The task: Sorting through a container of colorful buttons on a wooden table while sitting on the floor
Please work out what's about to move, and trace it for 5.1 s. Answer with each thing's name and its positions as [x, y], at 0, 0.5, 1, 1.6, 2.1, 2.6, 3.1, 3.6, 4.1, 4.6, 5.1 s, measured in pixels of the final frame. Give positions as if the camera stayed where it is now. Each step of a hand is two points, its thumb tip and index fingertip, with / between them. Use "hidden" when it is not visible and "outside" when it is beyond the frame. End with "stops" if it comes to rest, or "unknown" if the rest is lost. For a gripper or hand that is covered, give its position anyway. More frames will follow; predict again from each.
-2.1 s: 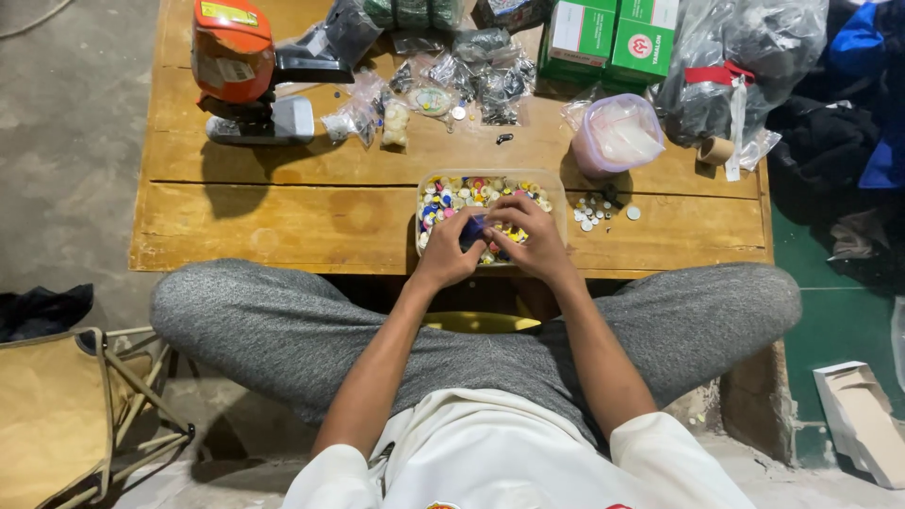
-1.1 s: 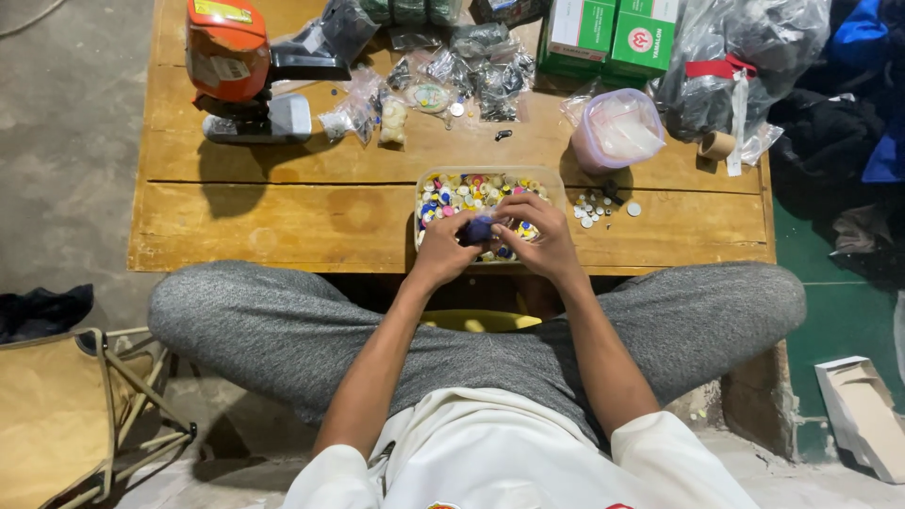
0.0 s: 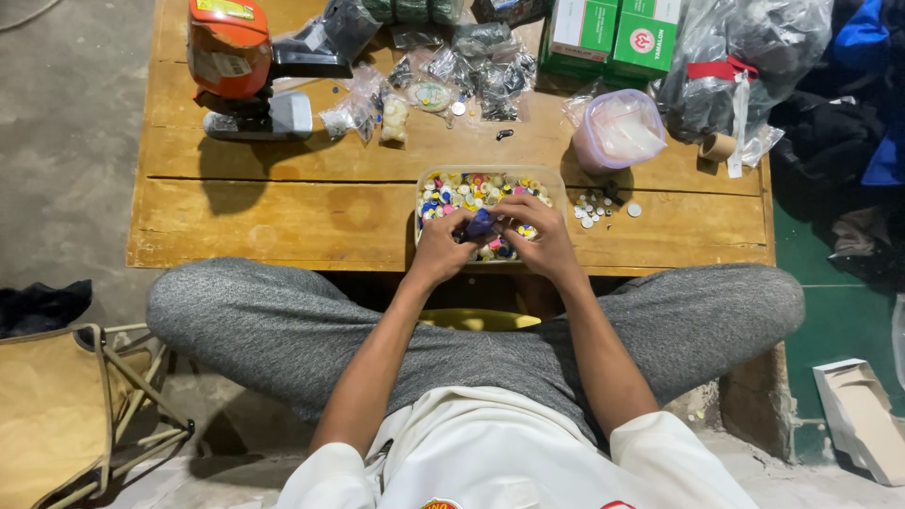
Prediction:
small clear bag of blue buttons: [479, 226] [478, 225] [480, 225] [478, 226] [482, 226] [485, 228] [488, 231] [486, 227] [469, 219] stops
left hand: [486, 241]/[484, 225] [491, 234]/[487, 223] [492, 231]/[496, 218] [493, 227]/[498, 210] [492, 223]/[501, 212] [492, 219]/[495, 208] [494, 223]/[495, 214] [480, 214]/[484, 206] [494, 225]/[477, 192] stops
right hand: [496, 223]/[490, 209] [495, 225]/[490, 210] [496, 223]/[489, 208] [496, 222]/[485, 210] [496, 220]/[491, 214] [496, 217]/[496, 211] [499, 220]/[506, 214] [523, 195]/[518, 193] [497, 235]/[493, 227] [507, 209]/[501, 199] [509, 208]/[508, 192]

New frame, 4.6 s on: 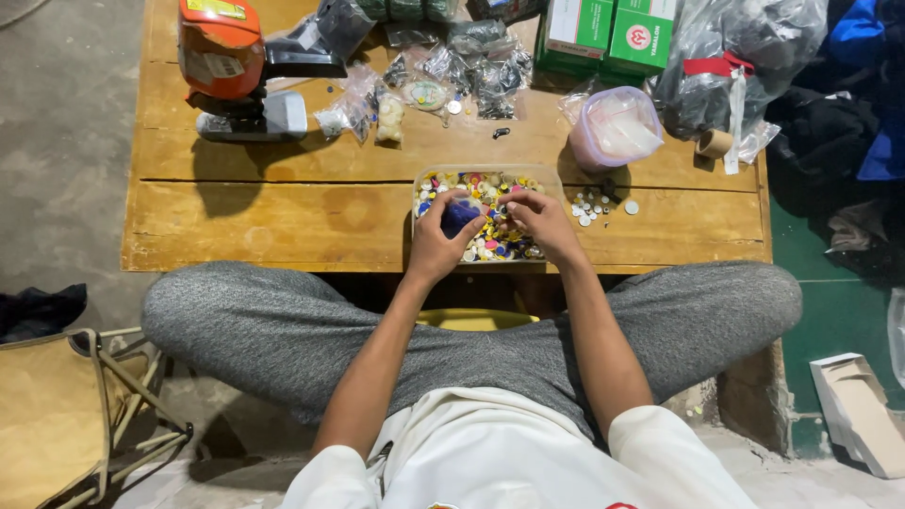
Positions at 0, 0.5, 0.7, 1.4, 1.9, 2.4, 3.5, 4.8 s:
small clear bag of blue buttons: [460, 216] [461, 216] [465, 221] [474, 232] stops
left hand: [487, 220]/[468, 191] [487, 222]/[469, 192] [491, 227]/[474, 197] [495, 246]/[490, 210] [497, 236]/[483, 213] stops
right hand: [505, 208]/[499, 198] [507, 207]/[506, 191] [503, 209]/[501, 196] [495, 212]/[488, 202] [494, 225]/[484, 213] [512, 197]/[504, 191] [497, 217]/[491, 201] [505, 205]/[503, 192]

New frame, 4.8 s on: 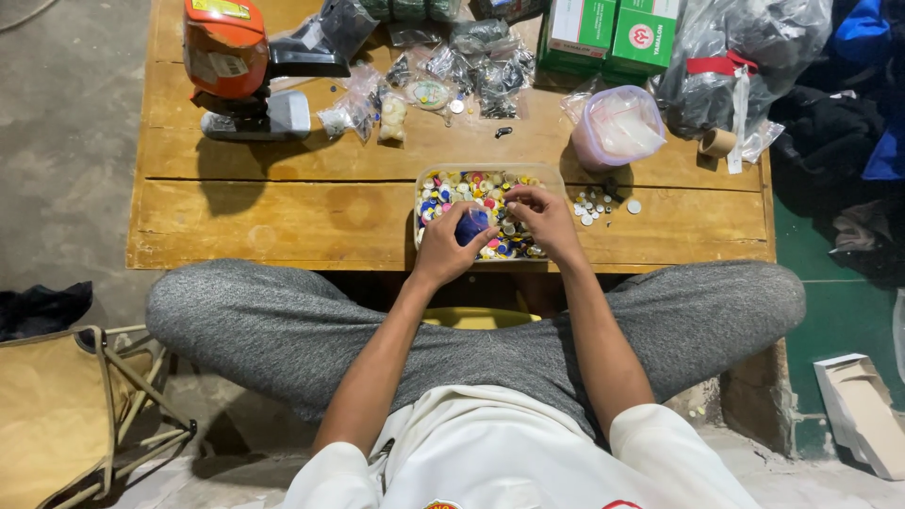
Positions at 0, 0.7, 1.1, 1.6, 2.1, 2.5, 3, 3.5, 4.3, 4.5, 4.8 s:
small clear bag of blue buttons: [472, 225] [472, 225] [472, 223] [470, 221] [471, 223] [470, 224] [472, 224] [473, 225] [458, 204] stops
left hand: [495, 232]/[482, 212] [495, 233]/[483, 213] [495, 232]/[481, 212] [493, 228]/[479, 208] [493, 229]/[480, 209] [494, 230]/[482, 210] [494, 231]/[482, 211] [496, 234]/[482, 213] [473, 211]/[462, 194] stops
right hand: [507, 203]/[504, 190] [509, 203]/[507, 189] [520, 196]/[512, 184] [521, 202]/[508, 183] [497, 219]/[496, 212] [505, 208]/[503, 198] [508, 202]/[505, 193] [503, 208]/[503, 197] [521, 218]/[518, 209] [519, 215]/[516, 213] [514, 220]/[516, 215]

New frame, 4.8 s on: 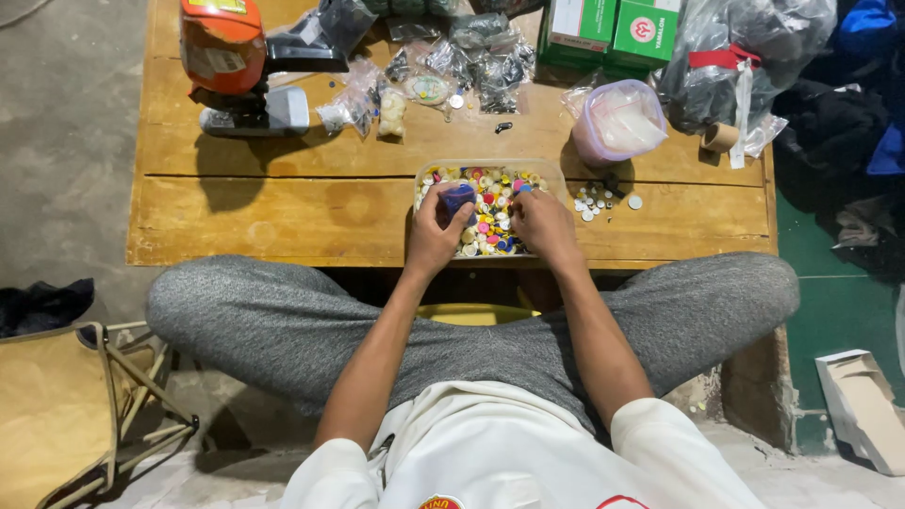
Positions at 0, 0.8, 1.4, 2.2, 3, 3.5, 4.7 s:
small clear bag of blue buttons: [457, 199] [470, 215] [476, 219] [474, 220] [479, 215] [462, 195] [414, 118]
left hand: [468, 204]/[457, 189] [495, 217]/[479, 201] [488, 227]/[494, 205] [493, 226]/[497, 207] [476, 205]/[487, 195] [454, 186]/[459, 162] [446, 187]/[447, 170]
right hand: [513, 217]/[516, 212] [514, 190]/[516, 173] [490, 214]/[488, 202] [490, 215]/[481, 207] [490, 199]/[484, 192] [474, 183]/[473, 176] [434, 108]/[423, 90]

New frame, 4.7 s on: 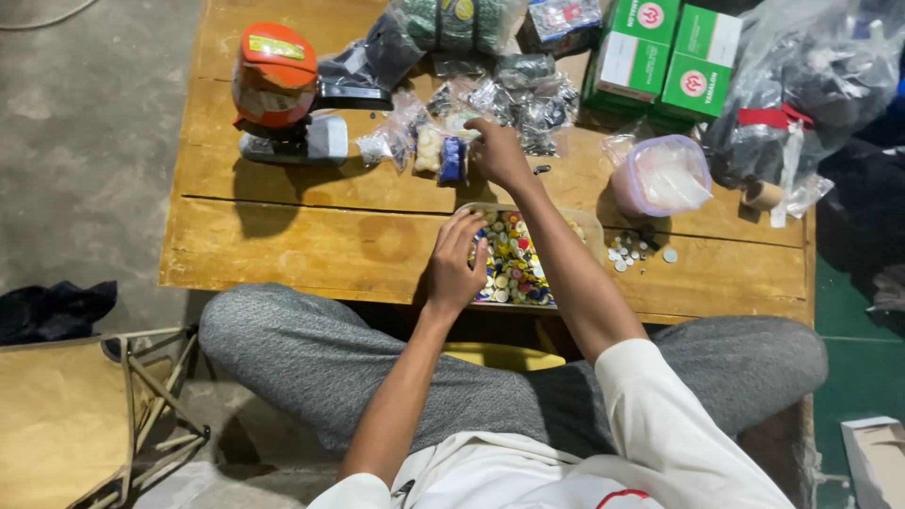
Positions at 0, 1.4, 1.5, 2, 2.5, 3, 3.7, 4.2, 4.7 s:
small clear zip bag: hidden [684, 178] [685, 177] [669, 194] [519, 272] [510, 272] [512, 276] stops
left hand: [486, 238]/[488, 220] [485, 239]/[492, 224] [486, 239]/[491, 225] [505, 247]/[510, 234] [523, 252]/[529, 239] [525, 264]/[512, 263] [519, 294]/[531, 244] [521, 295]/[527, 259] [528, 297]/[536, 260]
right hand: [472, 145]/[464, 126] [687, 182]/[690, 176] [686, 180]/[696, 177] [681, 181]/[688, 175] [522, 260]/[517, 250] [520, 271]/[512, 266] [525, 284]/[526, 283] [531, 291]/[514, 276] [535, 296]/[514, 270]

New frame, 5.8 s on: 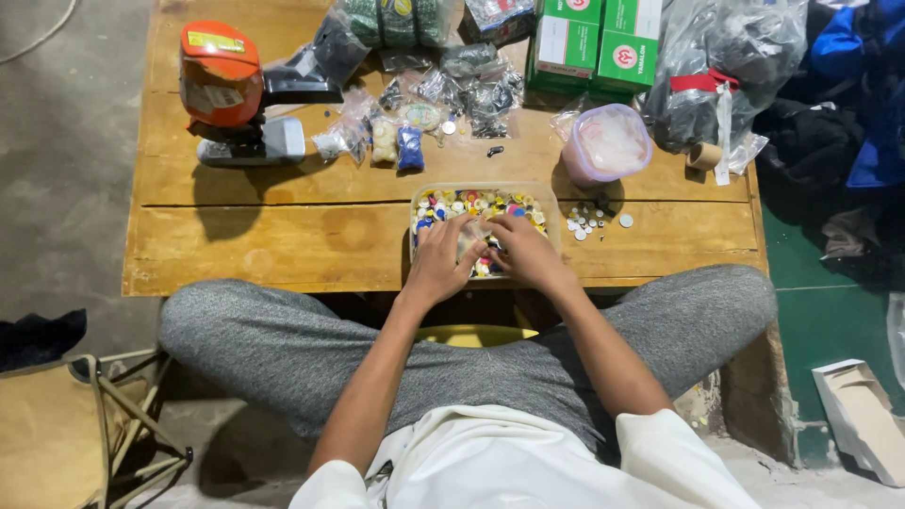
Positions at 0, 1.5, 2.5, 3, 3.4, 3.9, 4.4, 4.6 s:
small clear zip bag: [471, 240] [472, 240] [472, 238] [477, 241] [474, 244] [452, 228] stops
left hand: [486, 247]/[476, 220] [488, 255]/[476, 219] [487, 252]/[479, 217] [492, 257]/[480, 224] [490, 262]/[480, 226] [474, 238]/[458, 207] [473, 236]/[444, 212] [469, 232]/[442, 213]
right hand: [490, 254]/[483, 229] [499, 227]/[499, 215] [503, 232]/[497, 219] [502, 230]/[492, 221] [497, 232]/[492, 223] [485, 252]/[482, 229] [501, 232]/[495, 220] [508, 230]/[495, 217]

